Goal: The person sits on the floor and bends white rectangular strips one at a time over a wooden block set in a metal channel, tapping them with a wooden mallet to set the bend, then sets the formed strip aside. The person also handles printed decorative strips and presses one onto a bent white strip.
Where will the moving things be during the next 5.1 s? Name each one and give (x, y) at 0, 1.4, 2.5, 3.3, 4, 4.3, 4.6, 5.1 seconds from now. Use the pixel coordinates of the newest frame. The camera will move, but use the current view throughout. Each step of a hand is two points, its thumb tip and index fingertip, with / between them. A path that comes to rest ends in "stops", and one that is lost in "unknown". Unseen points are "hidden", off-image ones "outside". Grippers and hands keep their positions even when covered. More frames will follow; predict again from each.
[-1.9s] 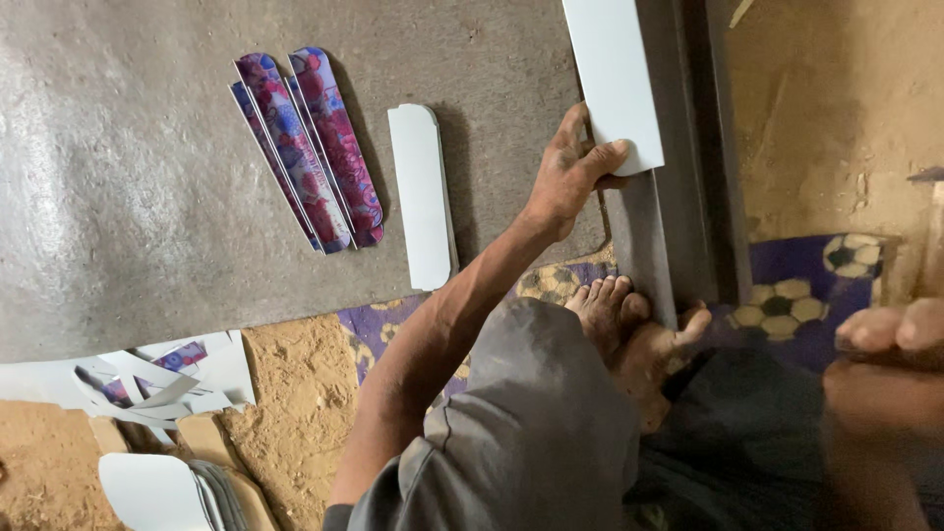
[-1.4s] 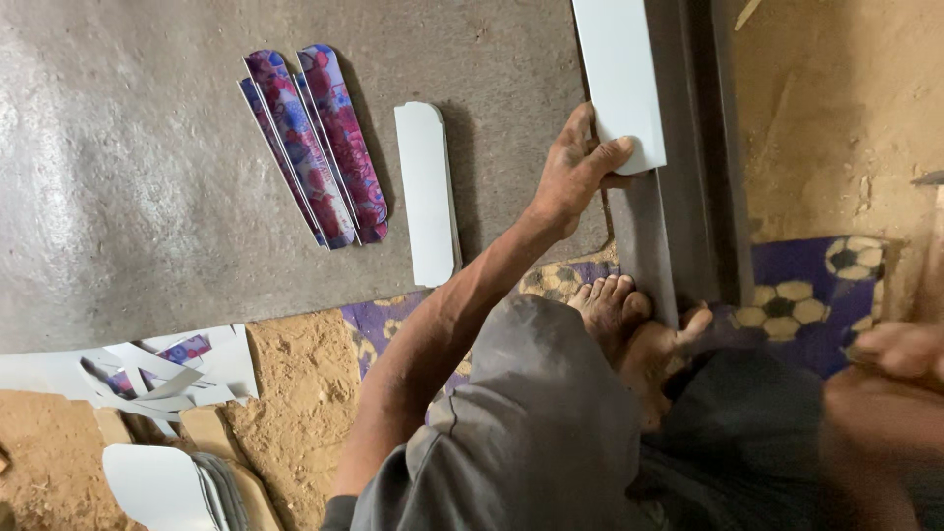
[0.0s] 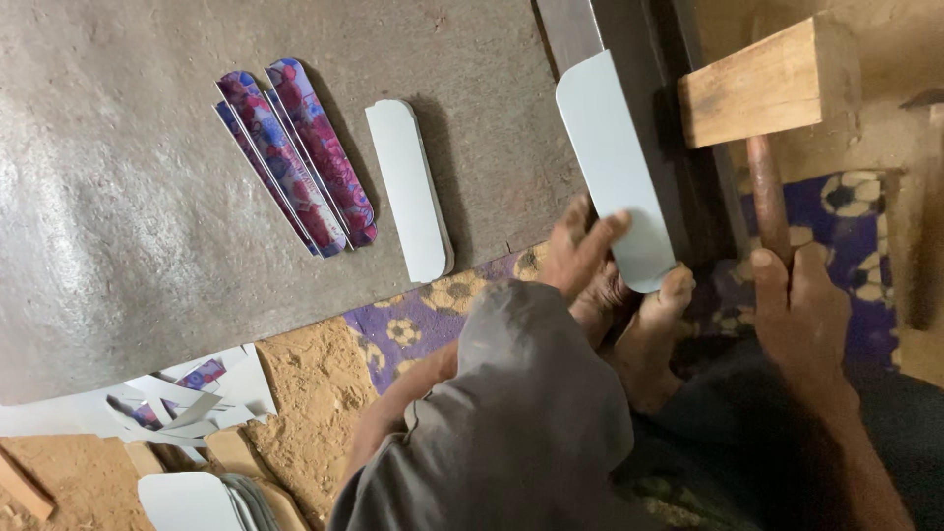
wooden mallet: (764, 118) hidden (920, 56) hidden hidden hidden hidden (819, 21)
left hand: (624, 209)/(614, 191) (599, 58)/(602, 56) (584, 71)/(591, 59) (584, 74)/(591, 71) (584, 80)/(584, 71) (595, 85)/(591, 78) (596, 71)/(594, 82) (596, 69)/(593, 91)
right hand: (759, 251)/(773, 276) (927, 287)/(861, 261) (849, 237)/(809, 241) outside/(886, 239) (894, 351)/(877, 337) (914, 310)/(873, 309) (937, 281)/(872, 276) (820, 197)/(777, 218)

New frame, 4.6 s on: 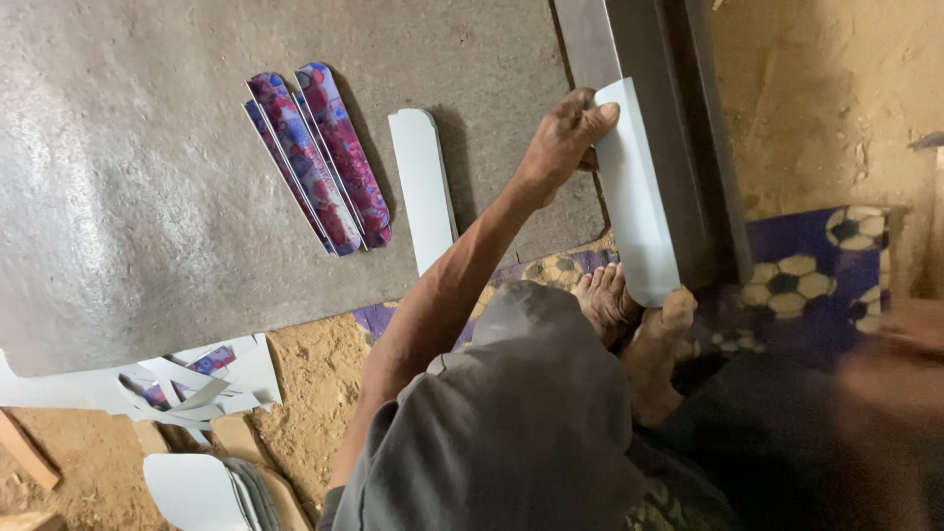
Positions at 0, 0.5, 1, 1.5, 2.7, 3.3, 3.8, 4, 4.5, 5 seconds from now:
wooden mallet: hidden (824, 76) (882, 239) (745, 158) (829, 131) (886, 240) (780, 129) (906, 166) (865, 43) (759, 18)
white strip with floral printed face: (637, 193) (635, 192) (635, 192) (632, 206) (608, 71) (608, 63) (608, 63) (609, 65) (618, 87) (614, 81)
left hand: (610, 107)/(608, 113) (610, 105)/(606, 122) (610, 102)/(610, 121) (636, 203)/(594, 148) (635, 172)/(598, 77) (636, 165)/(597, 79) (643, 166)/(601, 76) (641, 167)/(601, 80) (646, 190)/(609, 107) (642, 183)/(607, 105)
right hand: (919, 329)/(860, 318) (815, 241)/(775, 255) (893, 226)/(831, 224) (752, 282)/(759, 302) (818, 280)/(779, 290) (921, 216)/(880, 220) (885, 265)/(829, 284) (842, 274)/(790, 294) (827, 213)/(784, 227) (764, 155)/(745, 162)

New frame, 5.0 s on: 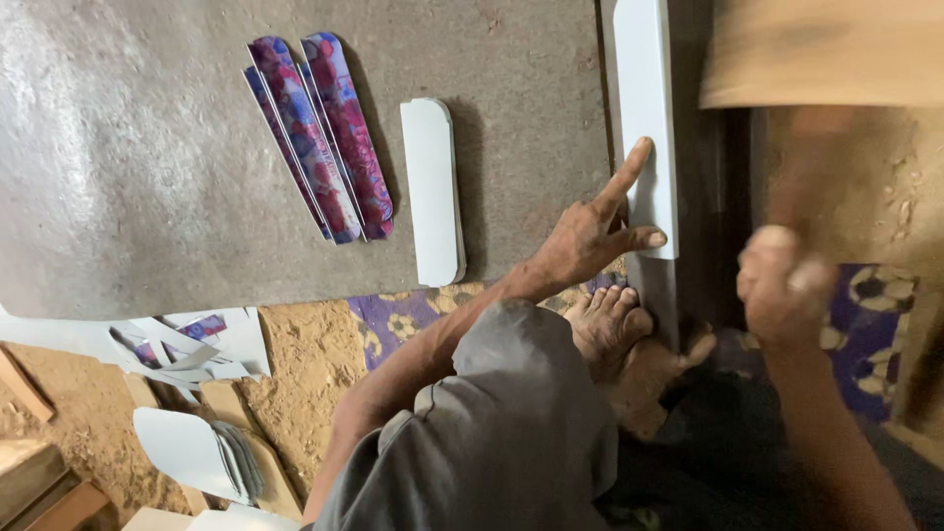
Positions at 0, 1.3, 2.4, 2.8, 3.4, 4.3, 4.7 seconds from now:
wooden mallet: (826, 74) (749, 233) (767, 372) stops
white strip with floral printed face: (647, 125) (643, 122) (613, 172) (565, 159) (613, 173) (671, 240) (686, 246)
white strip with floral printed face: hidden hidden (610, 168) (563, 159) (613, 173) (671, 240) (686, 246)
left hand: (661, 247)/(635, 147) (663, 168)/(615, 74) (581, 167)/(610, 214) (544, 150)/(577, 187) (592, 182)/(615, 192) (639, 238)/(642, 258) (645, 244)/(661, 266)
right hand: (799, 226)/(776, 223) (740, 331)/(741, 326) (612, 302)/(588, 300) (630, 311)/(624, 286) (628, 303)/(625, 290) (826, 252)/(751, 183) (779, 278)/(690, 192)

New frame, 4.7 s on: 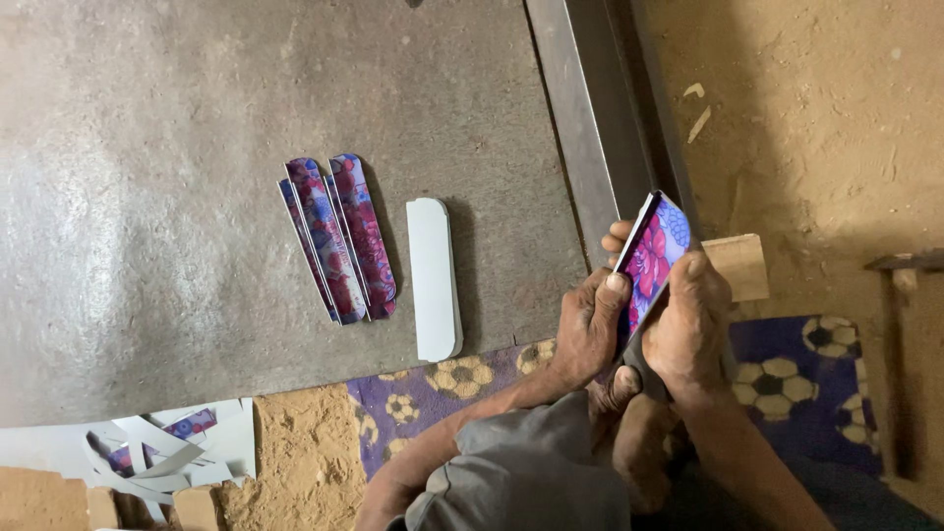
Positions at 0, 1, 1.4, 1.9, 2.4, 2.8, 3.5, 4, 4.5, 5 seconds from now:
white strip with floral printed face: (647, 268) (585, 250) (592, 255) (585, 252) (592, 252) (607, 249) (610, 246) (637, 229) (637, 245) (577, 243)
white strip with floral printed face: (647, 268) (586, 246) (589, 248) (585, 247) (593, 245) (609, 242) (583, 246) (597, 229) (609, 247) (610, 252)
left hand: (617, 276)/(635, 300) (574, 248)/(594, 248) (585, 251)/(598, 251) (575, 250)/(587, 248) (583, 258)/(597, 251) (596, 265)/(609, 276) (602, 236)/(626, 252) (646, 293)/(624, 234) (667, 341)/(652, 281) (593, 302)/(593, 278)
right hand: (710, 260)/(642, 225) (674, 284)/(655, 267) (663, 363)/(645, 365) (643, 360)/(635, 346) (637, 358)/(630, 350) (629, 374)/(623, 364) (630, 360)/(613, 337) (644, 352)/(639, 300) (657, 364)/(649, 312) (636, 341)/(621, 316)

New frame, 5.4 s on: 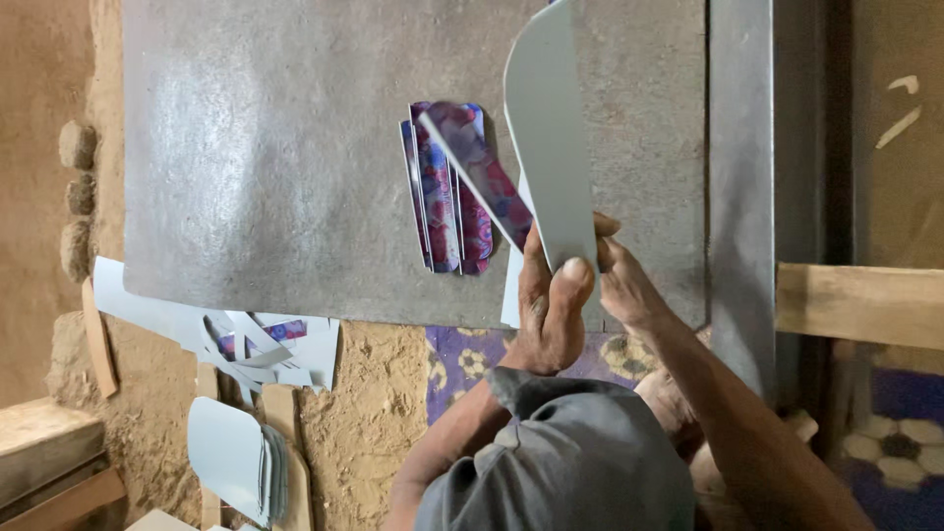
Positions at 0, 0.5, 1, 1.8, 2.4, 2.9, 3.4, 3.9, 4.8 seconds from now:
white strip with floral printed face: (552, 148) (644, 202) (653, 203) (625, 198) (662, 199) (672, 208) (671, 210) (669, 213) (722, 202)
white strip with floral printed face: (481, 177) (431, 209) stops
left hand: (570, 264)/(570, 195) (629, 227)/(649, 244) (634, 214)/(664, 244) (622, 199)/(641, 227) (654, 219)/(672, 230) (663, 222)/(679, 233) (665, 224)/(678, 240) (667, 225)/(677, 239) (701, 225)/(709, 244)
right hand: (571, 259)/(571, 225) (658, 325)/(659, 294) (680, 315)/(670, 315) (705, 329)/(696, 316) (758, 376)/(761, 347) (833, 408)/(841, 372) (862, 403)/(869, 373) (856, 388)/(866, 363) (743, 320)/(738, 306)

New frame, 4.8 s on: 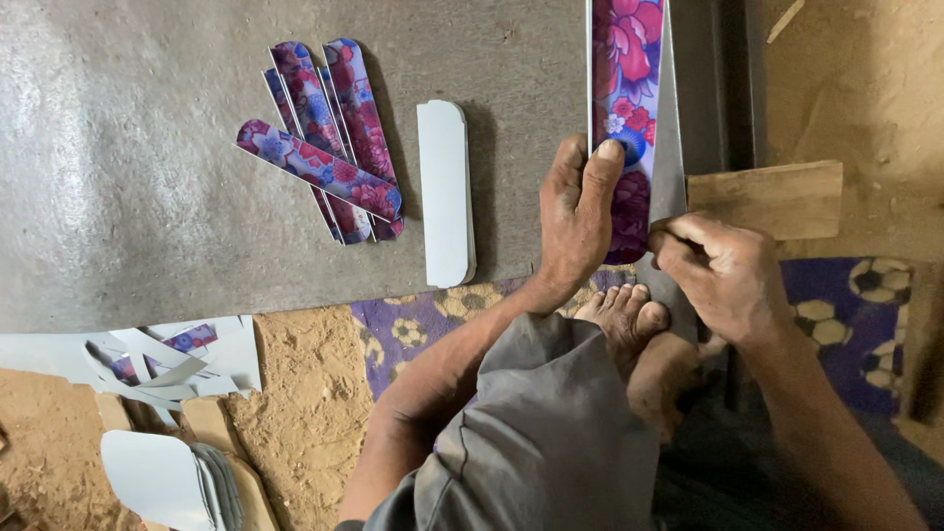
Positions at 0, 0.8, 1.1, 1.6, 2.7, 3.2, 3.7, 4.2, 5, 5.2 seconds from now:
white strip with floral printed face: (627, 115) (631, 118) (642, 125) (605, 103) (629, 110) (601, 90) (709, 126) (695, 118) (740, 134) (747, 139)
left hand: (609, 145)/(619, 166) (606, 140)/(615, 165) (606, 148)/(624, 166) (586, 116)/(607, 138) (606, 130)/(613, 150) (588, 131)/(591, 136) (706, 149)/(699, 181) (692, 155)/(673, 174) (727, 159)/(725, 182) (739, 150)/(736, 172)
right hand: (661, 242)/(654, 227) (657, 251)/(654, 248) (639, 242)/(649, 230) (650, 239)/(643, 225) (650, 235)/(647, 230) (777, 280)/(762, 277) (845, 331)/(833, 347) outside outside outside

